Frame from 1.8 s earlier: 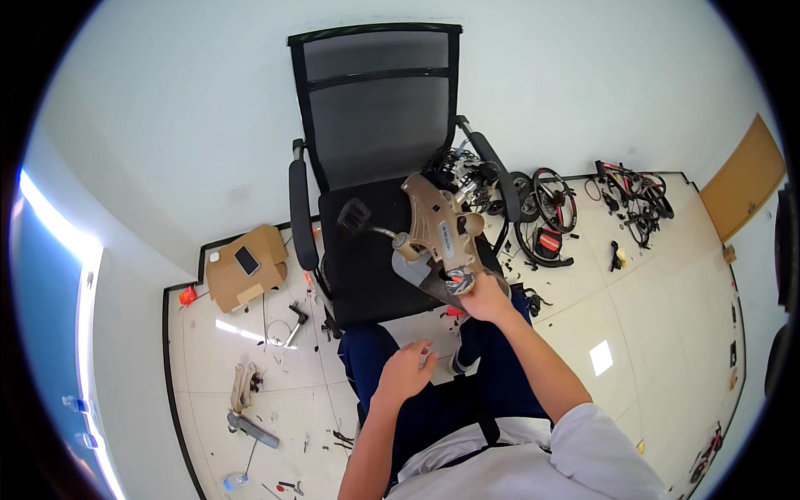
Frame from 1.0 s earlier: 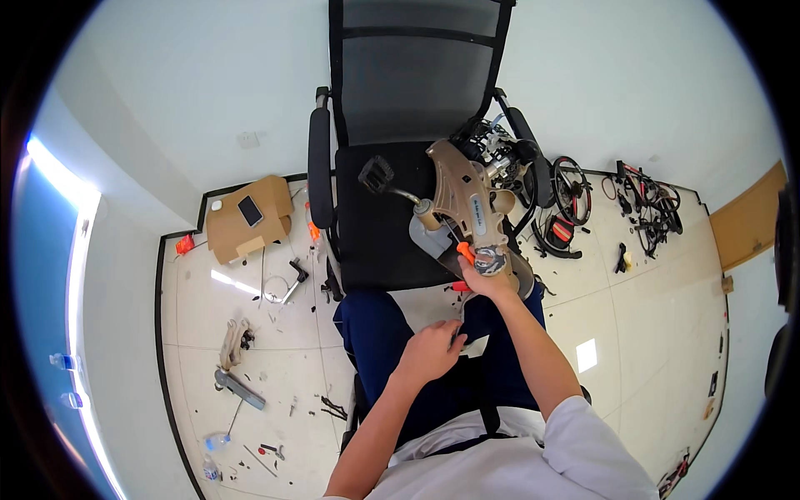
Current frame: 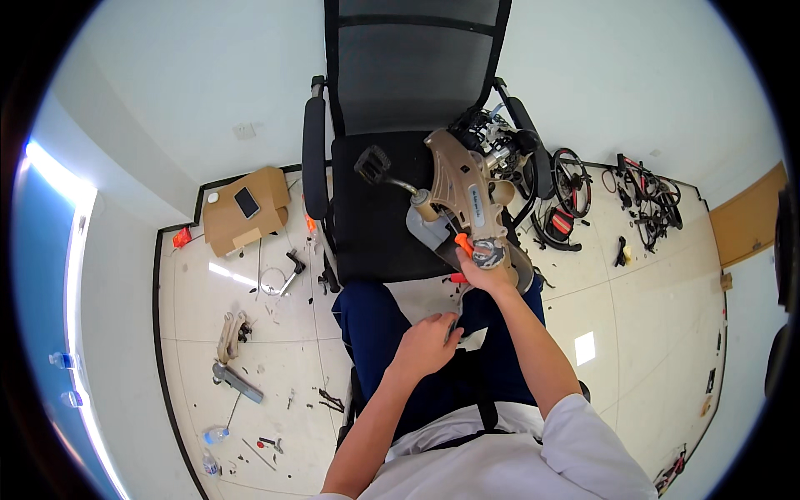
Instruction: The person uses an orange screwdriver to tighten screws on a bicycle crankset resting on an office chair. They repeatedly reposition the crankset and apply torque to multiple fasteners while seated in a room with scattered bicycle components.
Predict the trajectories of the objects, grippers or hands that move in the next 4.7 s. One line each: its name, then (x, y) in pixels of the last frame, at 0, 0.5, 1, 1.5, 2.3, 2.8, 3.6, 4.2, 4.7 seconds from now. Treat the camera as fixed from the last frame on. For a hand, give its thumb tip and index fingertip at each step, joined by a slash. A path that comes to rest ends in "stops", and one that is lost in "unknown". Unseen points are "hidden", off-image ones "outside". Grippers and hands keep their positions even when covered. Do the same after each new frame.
left hand: (459, 330)/(454, 319) (462, 331)/(456, 322) (453, 371)/(451, 348) (445, 349)/(436, 330) stops

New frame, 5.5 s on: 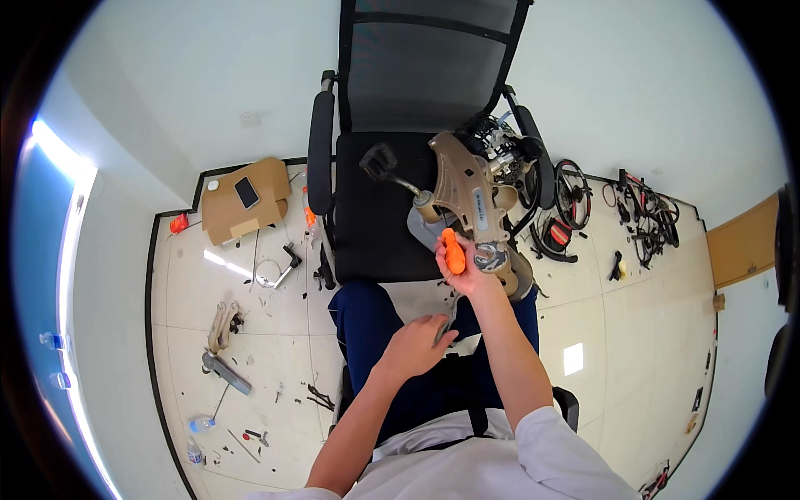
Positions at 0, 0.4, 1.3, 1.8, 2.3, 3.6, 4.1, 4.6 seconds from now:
orange-handled screwdriver: (449, 235) (449, 241) (448, 240) (453, 241) (502, 260) (512, 231) (513, 233) (549, 260)
left hand: (453, 335)/(444, 321) (447, 339)/(440, 325) (442, 344)/(435, 326) (442, 345)/(435, 327) (439, 345)/(430, 327) (434, 345)/(425, 326) (434, 345)/(425, 327) (424, 340)/(416, 322)
right hand: (456, 229)/(441, 235) (451, 251)/(449, 258) (442, 257)/(458, 240) (464, 247)/(459, 247) (504, 274)/(508, 261) (516, 247)/(521, 234) (516, 246)/(522, 230) (564, 280)/(549, 265)

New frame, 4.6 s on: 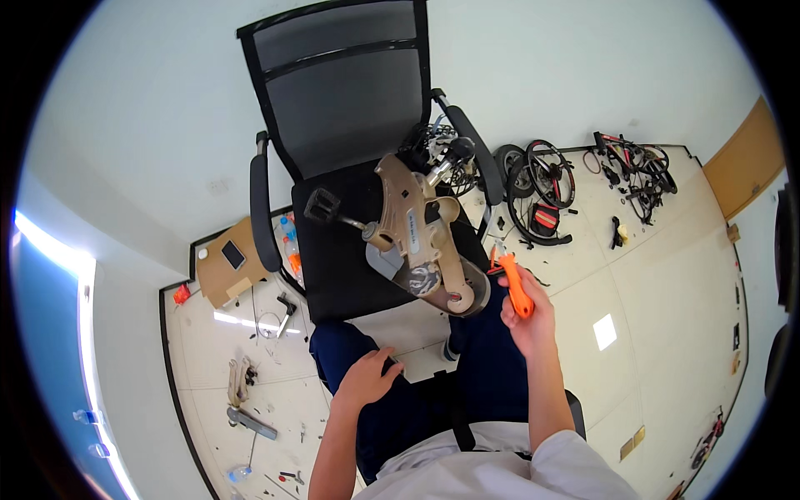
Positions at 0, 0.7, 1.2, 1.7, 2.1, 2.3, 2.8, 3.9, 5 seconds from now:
orange-handled screwdriver: (506, 261) (501, 310) (500, 302) (491, 265) (441, 338) (431, 329) (406, 304) (444, 263) (433, 229)
tan bicycle frame with crankset and saddle: (408, 220) (408, 220) (410, 205) (402, 227) (394, 229) (396, 232) (390, 229) (363, 224) (349, 225)
left hand: (401, 365)/(393, 349) (364, 261)/(382, 278) (408, 244)/(403, 262) (404, 280)/(403, 293) (360, 265)/(372, 284) (362, 270)/(368, 285) (354, 286)/(346, 279) (288, 263)/(287, 265) (274, 258)/(274, 264)
right hand: (526, 279)/(509, 266) (489, 325)/(490, 328) (489, 317)/(491, 323) (477, 273)/(472, 284) (429, 291)/(410, 302) (425, 296)/(396, 302) (401, 309)/(380, 315) (454, 274)/(455, 278) (452, 234)/(453, 225)

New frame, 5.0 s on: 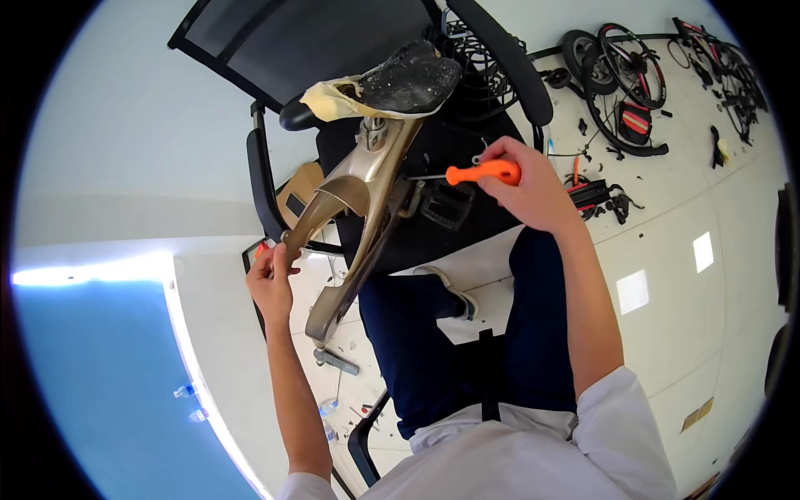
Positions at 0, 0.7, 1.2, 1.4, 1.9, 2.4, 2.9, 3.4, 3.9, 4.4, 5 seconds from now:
orange-handled screwdriver: (455, 175) (428, 170) (424, 170) (427, 169) (426, 167) (410, 155) (414, 155) (425, 157) (419, 147) (426, 149) (433, 150)
right hand: (482, 179)/(485, 164) (444, 149)/(455, 149) (445, 147)/(455, 147) (444, 148)/(458, 147) (440, 137)/(458, 143) (415, 135)/(427, 116) (418, 126)/(432, 100) (428, 99)/(428, 100) (433, 110)/(422, 95) (444, 100)/(449, 100) (452, 110)/(465, 104)

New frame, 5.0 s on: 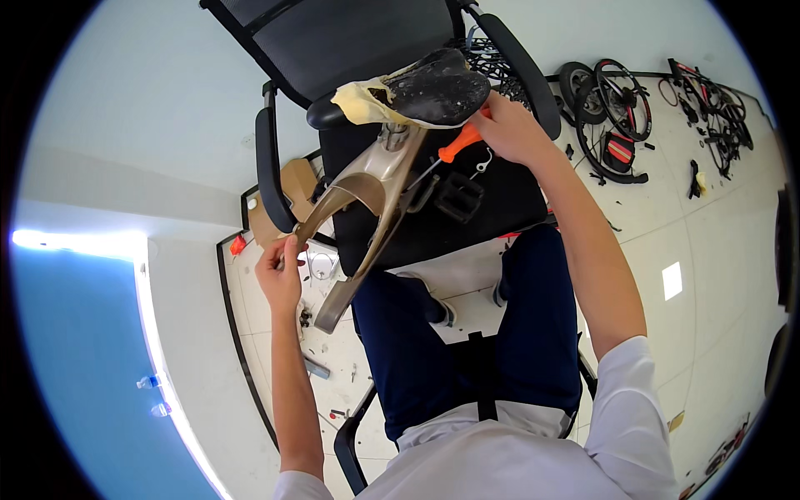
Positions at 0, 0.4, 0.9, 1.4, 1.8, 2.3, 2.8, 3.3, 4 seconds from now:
orange-handled screwdriver: (448, 154) (447, 152) (446, 148) (449, 154) (446, 146) (443, 148) (446, 149) (452, 172) (450, 175)
tan bicycle frame with crankset and saddle: (382, 171) (386, 171) (389, 169) (388, 168) (391, 165) (388, 170) (391, 178) (383, 174) (391, 189)
left hand: (292, 238)/(296, 238) (295, 238)/(299, 238) (296, 237)/(300, 238) (297, 238)/(301, 239) (297, 234)/(301, 235) (300, 236)/(304, 238) (309, 253)/(312, 253) (302, 243)/(303, 241) (308, 253)/(307, 247)
right hand: (472, 119)/(481, 116) (465, 106)/(455, 105) (466, 112)/(459, 104) (462, 111)/(459, 117) (460, 114)/(466, 107) (461, 120)/(466, 117) (454, 122)/(459, 97) (465, 169)/(476, 154) (469, 157)/(470, 128)

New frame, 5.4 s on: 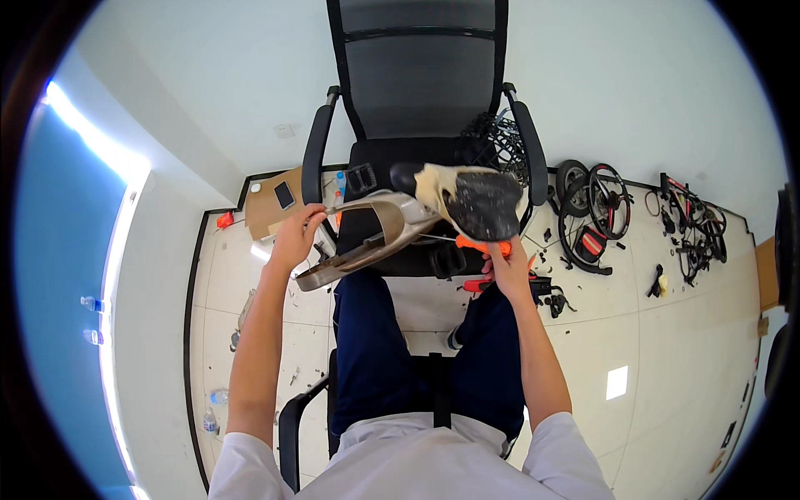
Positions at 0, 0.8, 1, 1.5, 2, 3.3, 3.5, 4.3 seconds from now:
orange-handled screwdriver: (462, 241) (449, 210) (447, 210) (453, 210) (458, 214) (457, 214) (459, 216) (453, 212)
tan bicycle frame with crankset and saddle: (410, 215) (401, 203) (400, 204) (403, 203) stops
right hand: (489, 245)/(493, 229) (476, 205)/(476, 196) (472, 204)/(474, 194) (476, 202)/(479, 192) (498, 200)/(488, 199) (495, 193)/(489, 188) (491, 201)/(489, 195) (483, 197)/(484, 200)

